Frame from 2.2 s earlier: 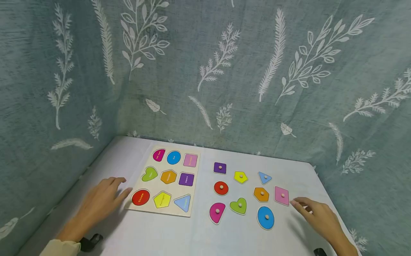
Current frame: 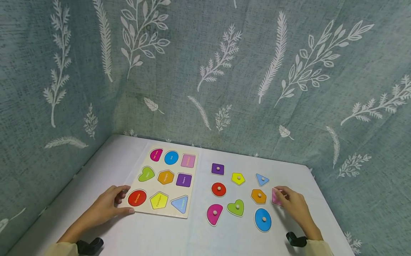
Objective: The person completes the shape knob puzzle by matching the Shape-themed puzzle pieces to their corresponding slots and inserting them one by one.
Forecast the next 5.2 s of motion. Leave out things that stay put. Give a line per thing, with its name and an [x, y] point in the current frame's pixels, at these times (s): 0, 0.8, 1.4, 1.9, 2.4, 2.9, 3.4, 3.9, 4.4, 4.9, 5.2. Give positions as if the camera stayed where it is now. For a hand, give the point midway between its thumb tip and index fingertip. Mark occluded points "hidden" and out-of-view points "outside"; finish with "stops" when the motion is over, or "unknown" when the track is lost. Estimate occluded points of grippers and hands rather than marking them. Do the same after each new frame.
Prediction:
light blue triangle puzzle piece: [262, 180] [262, 180] [262, 180] [261, 179] [261, 180] [261, 180] [262, 180] [257, 181] [252, 183] [242, 186] [238, 188]
right hand: [269, 189] [262, 185] [259, 183] [259, 182] [258, 179] [257, 180] [258, 180] [253, 180] [249, 182] [239, 185] [235, 186]

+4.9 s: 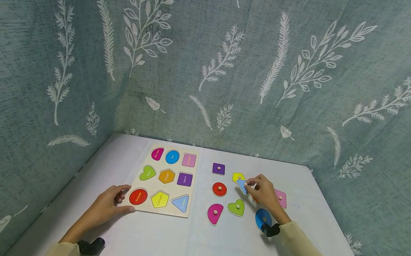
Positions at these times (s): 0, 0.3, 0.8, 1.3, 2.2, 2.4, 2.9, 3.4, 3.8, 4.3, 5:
light blue triangle puzzle piece: [243, 186] [238, 187] [230, 191] [225, 192] [213, 196] [209, 198] [203, 201] [195, 203] [189, 203] [183, 204] [180, 204]
right hand: [240, 185] [235, 186] [228, 190] [221, 191] [209, 195] [206, 196] [199, 198] [192, 201] [186, 201] [179, 202] [176, 202]

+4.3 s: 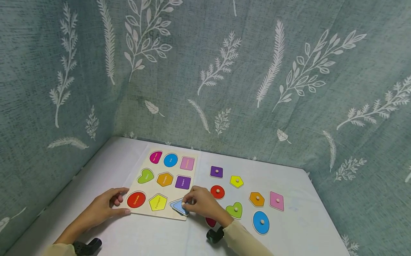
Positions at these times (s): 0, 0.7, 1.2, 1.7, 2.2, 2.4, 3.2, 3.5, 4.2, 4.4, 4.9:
right hand: [178, 204] [174, 204] [174, 204] [186, 196] [204, 188] [211, 186] [230, 179] stops

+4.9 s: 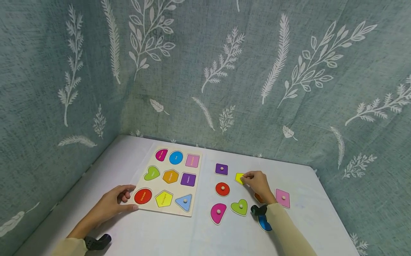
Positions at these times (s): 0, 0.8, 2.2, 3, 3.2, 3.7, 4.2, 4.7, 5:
yellow pentagon puzzle piece: [241, 178] [239, 181] [225, 182] [215, 184] [212, 185] [204, 186] [191, 188] [180, 195] [176, 196]
right hand: [236, 177] [235, 180] [222, 181] [211, 184] [209, 184] [200, 186] [188, 187] [176, 194] [172, 195]

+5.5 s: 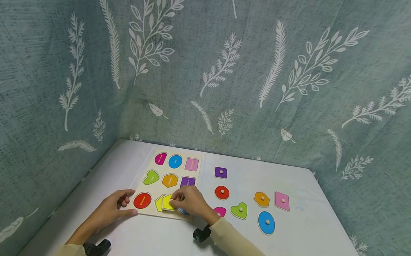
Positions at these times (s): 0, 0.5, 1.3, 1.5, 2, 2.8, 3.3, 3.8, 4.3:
right hand: [166, 202] [163, 203] [158, 203] [159, 202] [159, 202] [188, 192] [205, 188] [214, 187] [216, 190]

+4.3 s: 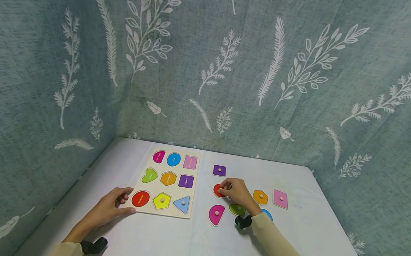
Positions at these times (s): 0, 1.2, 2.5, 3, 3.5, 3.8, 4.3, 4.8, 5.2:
red circle puzzle piece: [220, 190] [222, 189] [204, 190] [196, 189] [186, 189] [180, 192] [169, 195] [160, 197] [154, 198]
right hand: [214, 189] [217, 189] [199, 190] [191, 188] [182, 188] [175, 191] [165, 194] [157, 196] [151, 197]

